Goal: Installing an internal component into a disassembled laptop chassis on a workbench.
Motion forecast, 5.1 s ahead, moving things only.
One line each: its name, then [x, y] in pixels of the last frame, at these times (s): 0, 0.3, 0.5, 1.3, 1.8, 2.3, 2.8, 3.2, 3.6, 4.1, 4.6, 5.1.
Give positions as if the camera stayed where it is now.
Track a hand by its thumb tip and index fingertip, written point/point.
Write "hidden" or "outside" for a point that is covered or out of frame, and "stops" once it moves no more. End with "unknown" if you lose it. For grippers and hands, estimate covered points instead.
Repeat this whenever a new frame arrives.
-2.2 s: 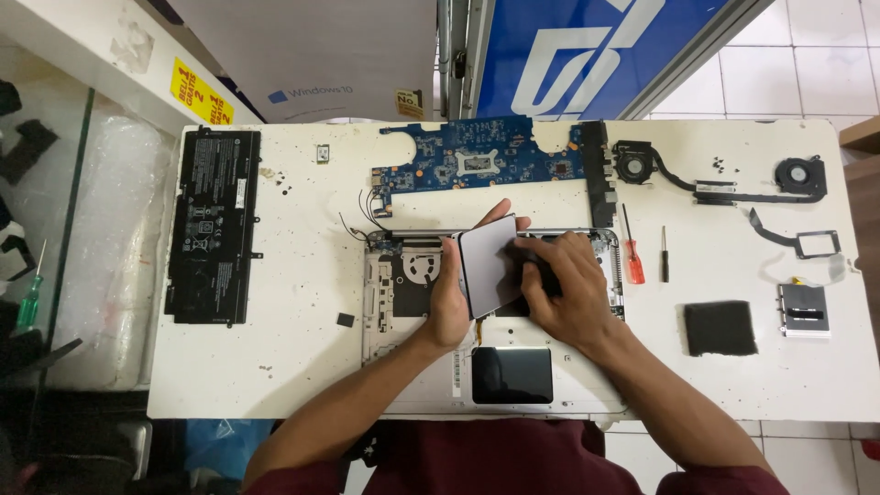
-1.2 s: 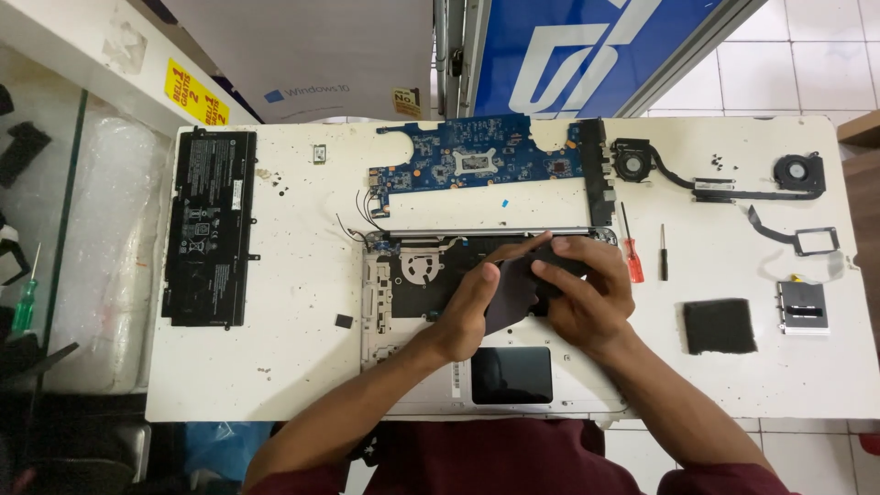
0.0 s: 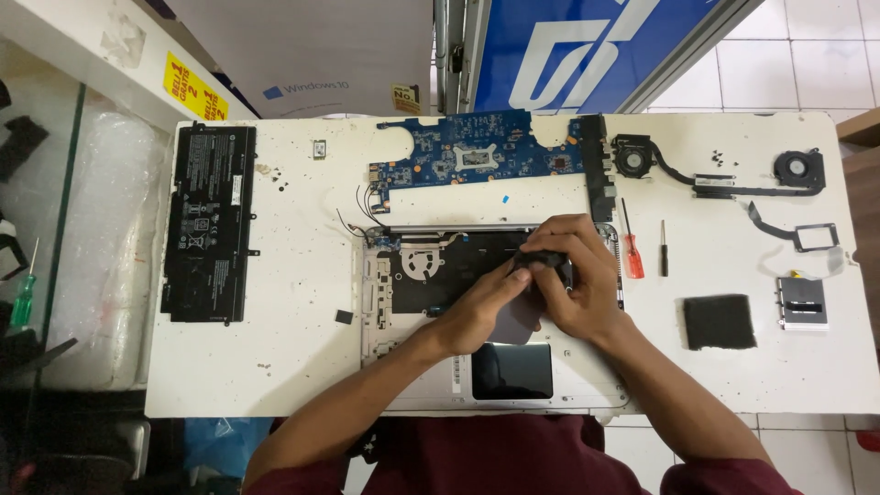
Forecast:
small black sponge: [545, 263] [560, 271] [562, 271] [550, 279] [540, 267] [525, 277] [509, 292] [506, 302] [505, 299] [527, 271] [530, 272] [514, 280]
left hand: [530, 279]/[560, 268] [540, 276]/[561, 300] [527, 274]/[561, 314] [507, 258]/[556, 271] [498, 245]/[539, 278] [510, 221]/[568, 247] [509, 231]/[546, 258] [506, 242]/[531, 270] [499, 238]/[539, 259] [497, 242]/[541, 257] [506, 232]/[549, 252] [510, 217]/[552, 239]
right hand: [537, 255]/[526, 250] [538, 266]/[537, 266] [537, 272]/[539, 268] [521, 289]/[518, 284] [529, 271]/[517, 273] [514, 291]/[497, 292] [510, 303]/[495, 294] [513, 321]/[495, 306] [510, 313]/[491, 304] [520, 286]/[508, 276] [522, 284]/[508, 277] [510, 294]/[493, 294]

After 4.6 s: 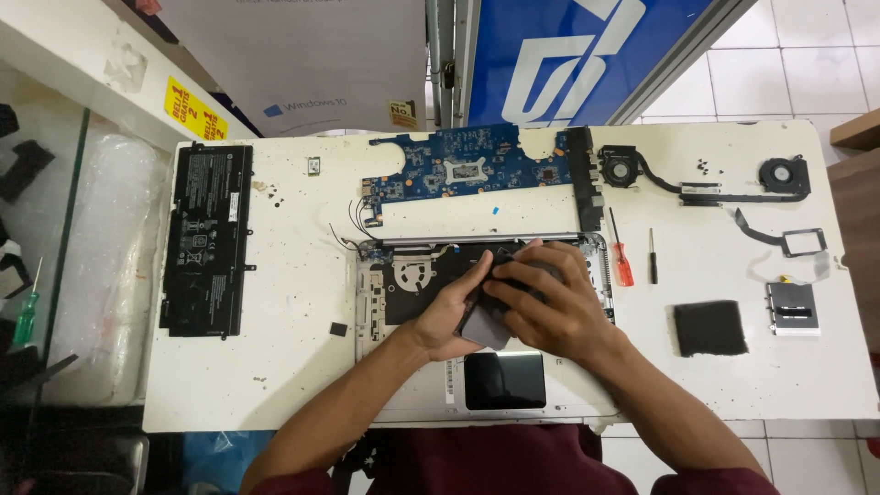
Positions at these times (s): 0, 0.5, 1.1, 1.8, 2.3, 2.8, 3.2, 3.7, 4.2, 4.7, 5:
gray touchpad panel: [492, 311] [485, 311] [492, 295] [492, 311] [495, 310] [500, 307] [505, 294] [486, 306] [494, 263] [474, 253] [459, 250]
small black sponge: [512, 285] [497, 293] [474, 334] [509, 285] [518, 278] [535, 254] [552, 245] [541, 273] [565, 266] [556, 271] [530, 272]
left hand: [486, 247]/[528, 265] [488, 233]/[529, 253] [489, 249]/[544, 252] [485, 260]/[501, 278] [489, 260]/[510, 272] [494, 257]/[522, 277] [480, 232]/[543, 243] [499, 268]/[518, 281] [430, 221]/[516, 235] [468, 244]/[479, 257] [444, 234]/[465, 252]
right hand: [504, 297]/[491, 290] [493, 306]/[477, 307] [478, 337]/[466, 329] [500, 285]/[491, 284] [503, 288]/[499, 281] [515, 298]/[512, 263] [572, 233]/[549, 236] [517, 283]/[509, 276] [539, 246]/[550, 244] [527, 263]/[542, 255] [513, 271]/[516, 261]

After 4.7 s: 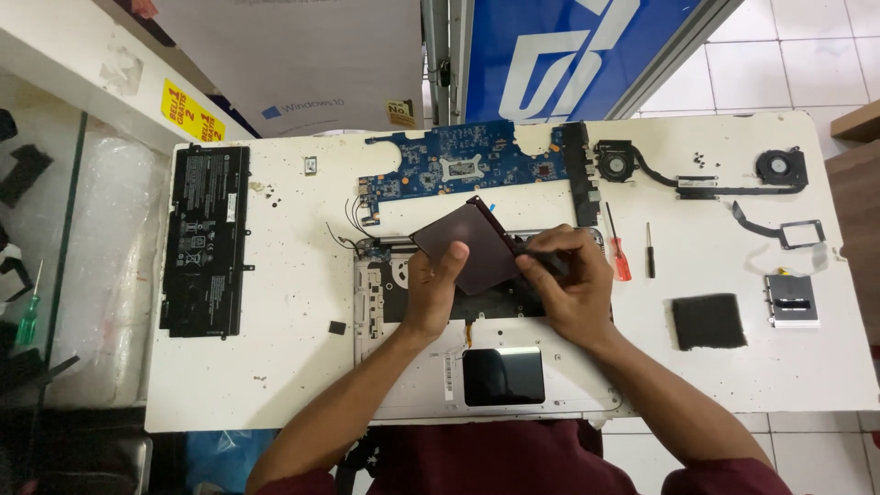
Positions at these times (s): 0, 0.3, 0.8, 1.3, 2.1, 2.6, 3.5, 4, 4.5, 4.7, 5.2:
gray touchpad panel: [467, 247] [453, 244] [452, 249] [451, 253] [441, 247] [443, 253] [455, 259] [452, 257] [452, 258] [469, 268] [472, 267]
small black sponge: [549, 264] [524, 265] [519, 272] [518, 279] [524, 288] [519, 282] [522, 277] [521, 274] [514, 269] [529, 266] [526, 265]
left hand: [461, 238]/[472, 251] [437, 228]/[458, 247] [452, 228]/[465, 256] [437, 237]/[453, 255] [423, 236]/[440, 247] [438, 242]/[452, 268] [439, 248]/[462, 268] [432, 237]/[460, 255] [438, 238]/[460, 258] [458, 244]/[482, 270] [458, 250]/[478, 275]
right hand: [520, 256]/[535, 248] [507, 265]/[510, 255] [503, 269]/[507, 265] [502, 275]/[509, 277] [517, 283]/[530, 296] [504, 280]/[519, 291] [506, 273]/[520, 288] [506, 276]/[517, 287] [501, 276]/[515, 288] [514, 262]/[527, 278] [512, 261]/[525, 276]

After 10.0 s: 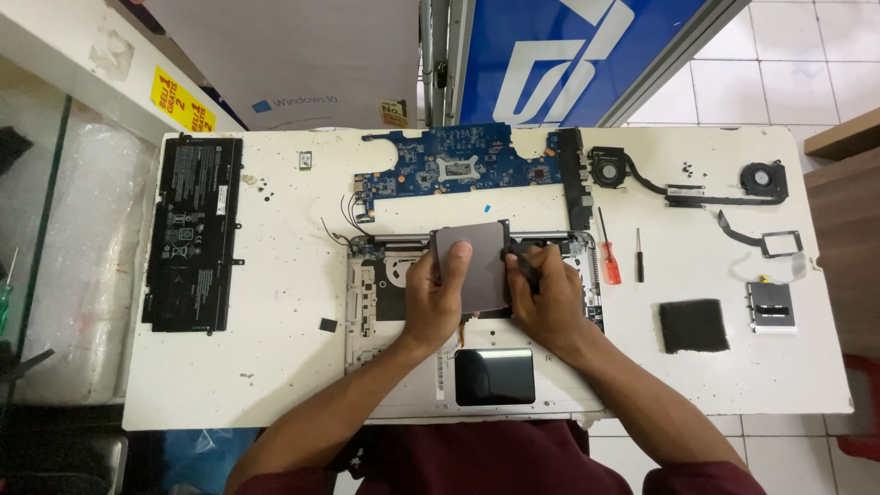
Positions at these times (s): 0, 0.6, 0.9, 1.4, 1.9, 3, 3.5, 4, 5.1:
gray touchpad panel: [472, 268] [465, 262] [472, 270] [457, 260] [455, 260] [458, 261] [461, 262] [463, 264] [479, 271]
left hand: [457, 250]/[467, 276] [446, 243]/[457, 267] [458, 251]/[466, 272] [441, 245]/[455, 266] [437, 244]/[451, 265] [446, 244]/[455, 272] [449, 246]/[455, 271] [452, 243]/[457, 272] [463, 253]/[471, 278]

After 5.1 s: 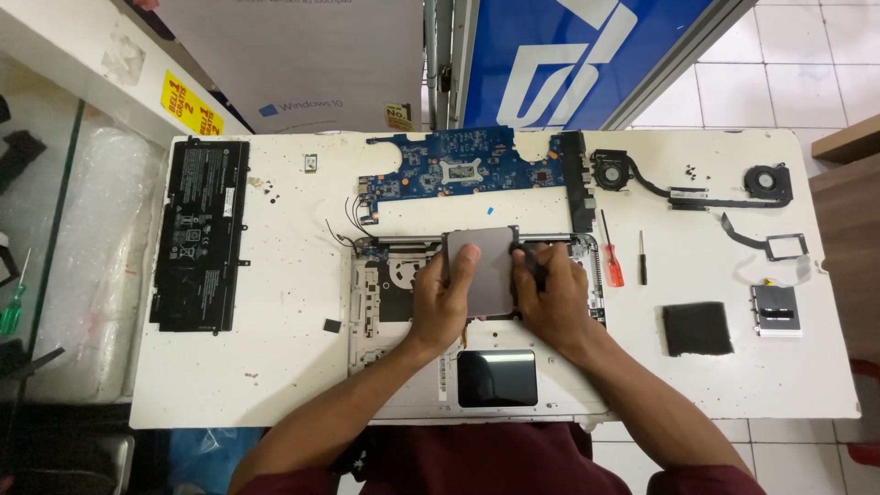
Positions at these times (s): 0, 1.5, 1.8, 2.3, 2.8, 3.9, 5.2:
small black sponge: [533, 265] [536, 262] [524, 266] [538, 259] [549, 256] [522, 267] [529, 259]
left hand: [466, 254]/[473, 279] [470, 253]/[477, 272] [461, 246]/[470, 267] [471, 256]/[476, 277] [484, 261]/[486, 281] [453, 246]/[463, 266] [464, 245]/[463, 274]
right hand: [518, 254]/[534, 271] [520, 253]/[533, 271] [511, 260]/[522, 278] [532, 247]/[541, 270] [540, 242]/[549, 265] [510, 267]/[521, 279] [516, 252]/[528, 268]

